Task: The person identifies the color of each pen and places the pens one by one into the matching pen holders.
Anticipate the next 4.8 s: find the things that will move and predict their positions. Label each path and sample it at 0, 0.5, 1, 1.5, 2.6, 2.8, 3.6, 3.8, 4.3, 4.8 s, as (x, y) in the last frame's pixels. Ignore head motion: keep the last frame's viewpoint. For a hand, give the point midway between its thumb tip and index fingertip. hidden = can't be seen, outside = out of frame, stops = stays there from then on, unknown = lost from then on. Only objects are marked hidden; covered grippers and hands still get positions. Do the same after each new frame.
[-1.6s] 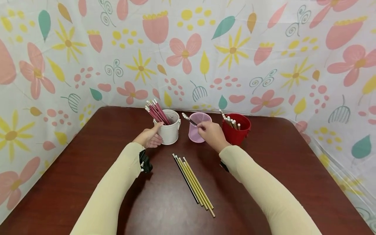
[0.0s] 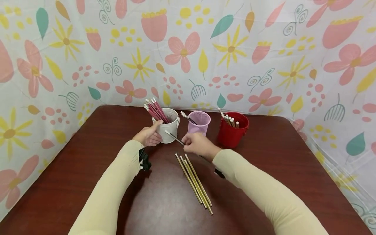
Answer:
black pencil: (186, 145) (200, 108) (205, 96) (198, 116) hidden hidden hidden hidden hidden hidden
gold pencil: (199, 180) (199, 180) (199, 180) (199, 180) (199, 180) (199, 180) (199, 179) (198, 174) (205, 151) (221, 120)
right hand: (191, 146) (204, 110) (209, 95) (203, 117) (203, 133) (202, 156) (202, 170) (201, 165) (202, 147) (224, 116)

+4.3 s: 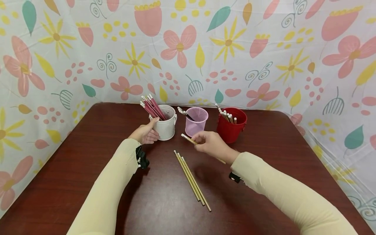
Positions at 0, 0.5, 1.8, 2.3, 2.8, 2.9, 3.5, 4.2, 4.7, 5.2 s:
gold pencil: (203, 149) (219, 116) (241, 109) (237, 112) (241, 117) (240, 118) (236, 119) stops
gold pencil: (196, 184) (196, 184) (196, 184) (196, 184) (196, 184) (196, 184) (196, 184) (194, 183) (196, 171) (190, 149)
right hand: (200, 144) (221, 113) (246, 100) (240, 112) (245, 119) (246, 120) (228, 144) (198, 176) (195, 166) (185, 146)

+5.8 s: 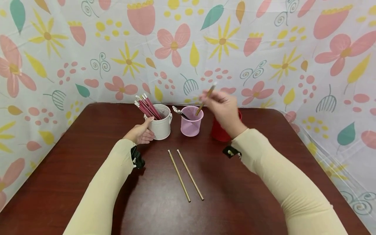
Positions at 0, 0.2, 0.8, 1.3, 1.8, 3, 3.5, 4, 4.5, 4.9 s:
gold pencil: (205, 100) (229, 81) (242, 96) (238, 103) (232, 113) hidden hidden hidden hidden hidden
gold pencil: (190, 175) (190, 175) (190, 175) (190, 175) (190, 175) (190, 175) (193, 174) (195, 173) (194, 167) (189, 153)
right hand: (206, 99) (230, 76) (245, 89) (240, 96) (234, 114) (197, 145) (190, 166) (192, 164) (192, 165) (187, 151)

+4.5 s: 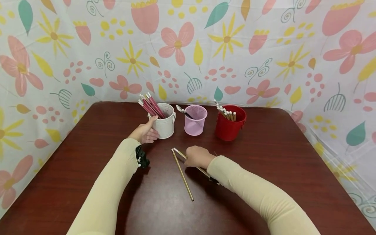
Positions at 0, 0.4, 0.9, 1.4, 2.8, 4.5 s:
gold pencil: (197, 166) (192, 151) (194, 135) (212, 108) (241, 96) hidden
right hand: (195, 164) (190, 150) (193, 135) (210, 106) (243, 90) (247, 143)

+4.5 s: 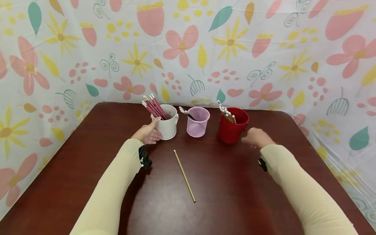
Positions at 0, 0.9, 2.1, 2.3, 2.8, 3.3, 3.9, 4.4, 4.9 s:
gold pencil: (184, 176) (183, 178) (173, 148) (171, 146) (177, 133) (195, 115) (244, 112) (252, 95) hidden
right hand: (249, 145) (189, 175) (175, 148) (174, 146) (181, 134) (199, 116) (244, 110) (256, 93) unknown

